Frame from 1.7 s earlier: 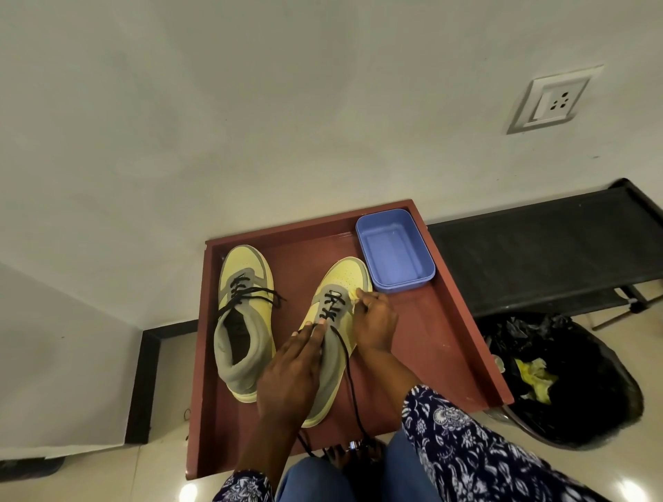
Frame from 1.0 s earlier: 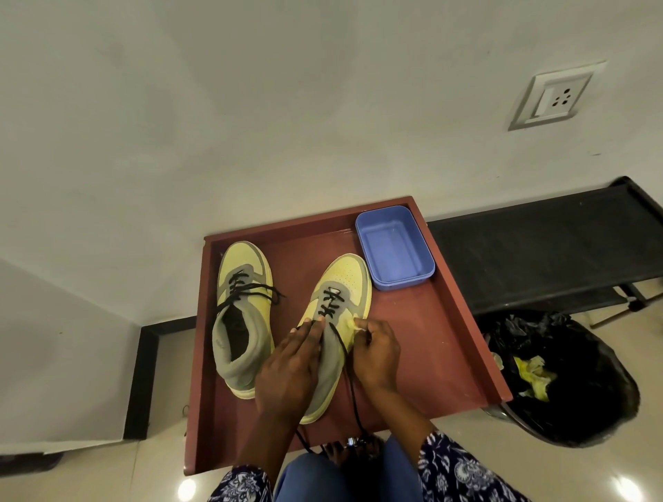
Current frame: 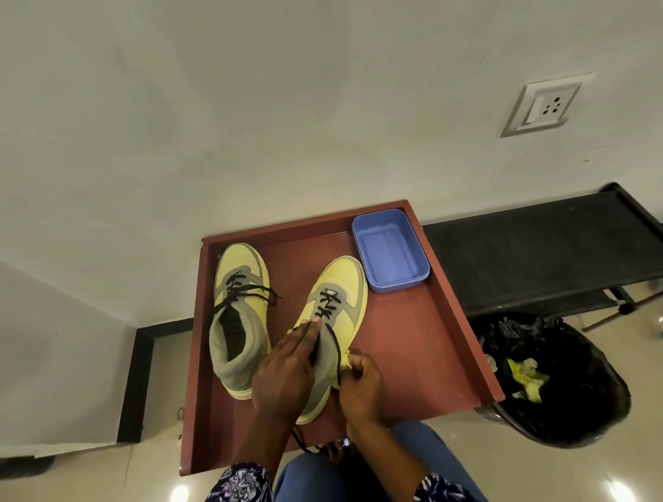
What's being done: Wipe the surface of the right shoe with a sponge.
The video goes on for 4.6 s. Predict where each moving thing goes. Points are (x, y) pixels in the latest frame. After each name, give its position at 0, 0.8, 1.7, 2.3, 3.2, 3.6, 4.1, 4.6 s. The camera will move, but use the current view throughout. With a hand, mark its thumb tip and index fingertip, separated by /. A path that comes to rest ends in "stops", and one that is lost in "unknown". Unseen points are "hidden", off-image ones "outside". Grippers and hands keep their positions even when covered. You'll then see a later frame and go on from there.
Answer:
yellow and grey sneaker: (323, 331) (323, 331) (328, 366) (343, 365) stops
small yellow sponge wipe: (346, 360) (352, 342) (381, 335) (400, 338) (403, 308) (389, 339) (389, 298) (399, 308)
left hand: (305, 350)/(318, 327) (305, 351)/(317, 328) (296, 391)/(323, 368) (316, 380)/(342, 364) (328, 383)/(346, 356) stops
right hand: (341, 370)/(337, 356) (349, 352)/(347, 337) (384, 336)/(380, 328) (399, 348)/(402, 334) (406, 316)/(405, 300) (390, 342)/(387, 326) (394, 309)/(392, 289) (383, 332)/(375, 320)

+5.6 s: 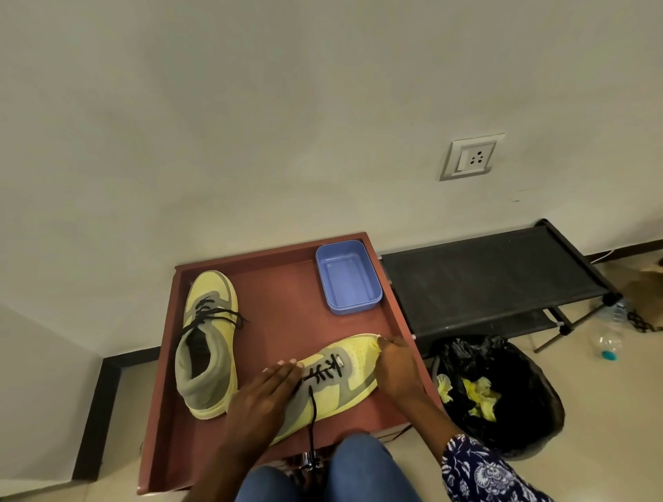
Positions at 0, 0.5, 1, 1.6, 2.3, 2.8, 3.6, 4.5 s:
small yellow sponge wipe: (373, 349) (354, 339) (313, 351) (363, 333) (302, 358) (347, 336) (306, 363) (303, 362)
left hand: (288, 387)/(301, 367) (301, 393)/(294, 372) (301, 389)/(290, 365) stops
right hand: (383, 354)/(378, 335) (360, 333)/(360, 328) (316, 345)/(307, 353) (365, 331)/(358, 331) (308, 348)/(294, 357) (350, 328)/(342, 335) (316, 356)/(297, 362) (325, 347)/(310, 358)

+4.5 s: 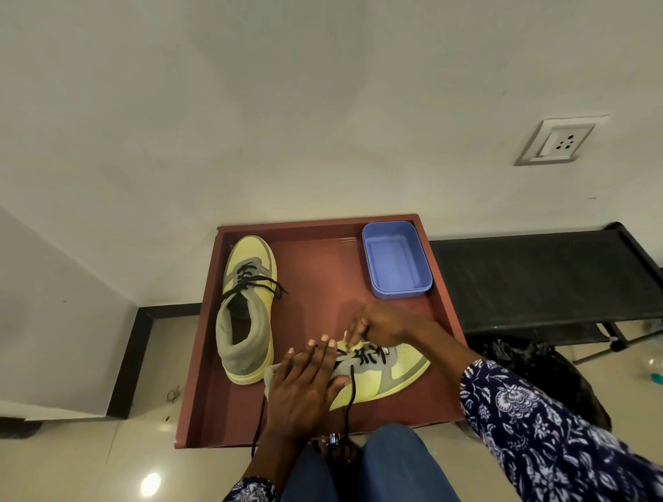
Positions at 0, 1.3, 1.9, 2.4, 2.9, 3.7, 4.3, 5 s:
yellow and grey sneaker: (348, 372) (347, 370) (350, 369) (349, 370) (350, 363) (349, 334) (324, 334) (324, 335)
small yellow sponge wipe: (345, 343) (377, 326) (410, 332) (402, 335) (413, 338) (400, 361) (363, 385) (339, 384)
left hand: (344, 372)/(330, 341) (343, 371)/(330, 341) (345, 367)/(331, 339) (322, 370)/(277, 393) (320, 358)/(275, 376) (351, 320)/(309, 314) (345, 345)/(302, 313) (340, 353)/(308, 309)
right hand: (370, 331)/(352, 340) (390, 320)/(374, 325) (418, 337)/(409, 322) (413, 333)/(399, 314) (427, 341)/(406, 317) (391, 424)/(389, 389) (370, 387)/(357, 376) (349, 385)/(339, 373)

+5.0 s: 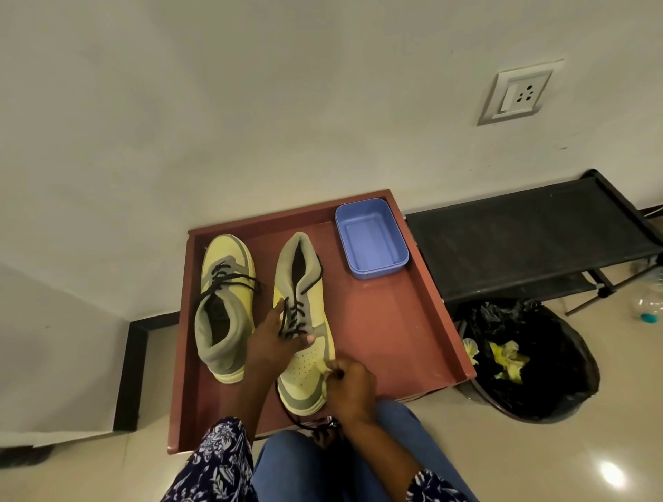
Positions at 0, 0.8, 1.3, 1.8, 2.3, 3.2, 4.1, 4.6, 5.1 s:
small yellow sponge wipe: (325, 370) (311, 406) (326, 374) (328, 336) (326, 377) (328, 319) (328, 357) (319, 296) (316, 333)
right hand: (335, 369)/(325, 358) (317, 412)/(303, 401) (331, 374)/(325, 361) (336, 349)/(327, 334) (331, 387)/(325, 370) (333, 327)/(322, 317) (338, 359)/(329, 346) (326, 296)/(317, 289) (330, 337)/(318, 326)

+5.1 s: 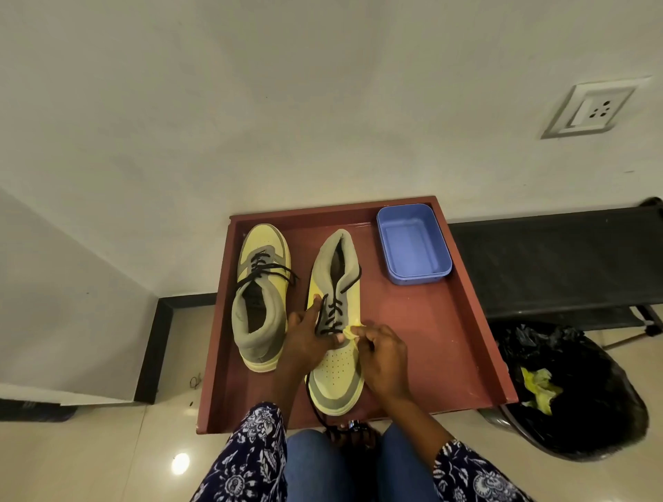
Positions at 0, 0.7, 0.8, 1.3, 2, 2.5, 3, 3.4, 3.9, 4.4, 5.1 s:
yellow and grey sneaker: (336, 320) (336, 319) (336, 320) (336, 320) (333, 327) (334, 349) (335, 347) (335, 349) (338, 362) stops
small yellow sponge wipe: (351, 333) (354, 294) (358, 310) (359, 367) (358, 332) (344, 381) (388, 316) (376, 356) (410, 300) (375, 341) (385, 342)
left hand: (344, 333)/(316, 292) (343, 332)/(317, 292) (343, 332)/(318, 292) (342, 335)/(317, 294) (333, 349)/(318, 301) (329, 370)/(326, 325) (331, 365)/(329, 320) (331, 367)/(329, 322) (318, 379)/(339, 329) stops
right hand: (365, 340)/(353, 326) (365, 298)/(355, 289) (369, 315)/(359, 303) (368, 375)/(360, 361) (364, 337)/(355, 325) (349, 376)/(345, 374) (388, 321)/(385, 309) (369, 357)/(371, 348) (409, 312)/(406, 299) (380, 342)/(381, 332) (392, 342)/(389, 328)

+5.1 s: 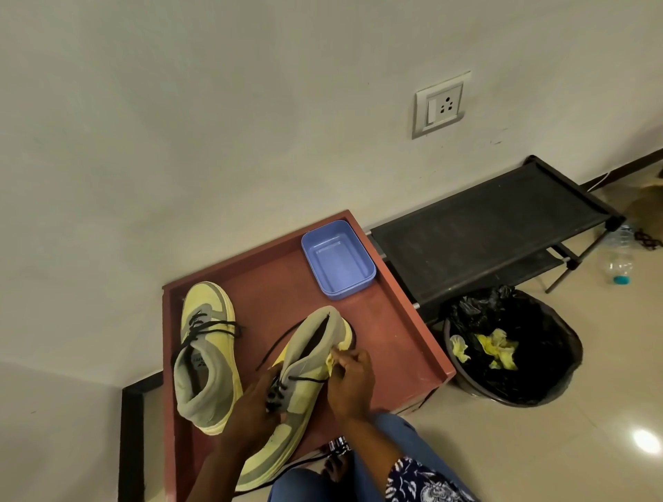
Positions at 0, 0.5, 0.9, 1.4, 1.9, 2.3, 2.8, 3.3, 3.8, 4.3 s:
small yellow sponge wipe: (331, 359) (340, 315) (313, 368) (334, 341) (342, 326) (344, 354) (372, 350) (378, 347) (372, 344) (363, 349)
left hand: (280, 417)/(284, 362) (284, 416)/(285, 361) (281, 413)/(287, 357) (284, 413)/(289, 357) (288, 413)/(294, 358) (282, 415)/(289, 361) (278, 419)/(300, 369) (344, 355)/(337, 338) (357, 334)/(344, 336) (353, 331)/(344, 337)
right hand: (337, 358)/(332, 345) (346, 322)/(340, 314) (319, 376)/(316, 367) (337, 342)/(335, 336) (346, 332)/(337, 317) (346, 356)/(339, 340) (373, 354)/(368, 338) (379, 338)/(371, 346) (376, 349)/(370, 341) (368, 347)/(364, 342)

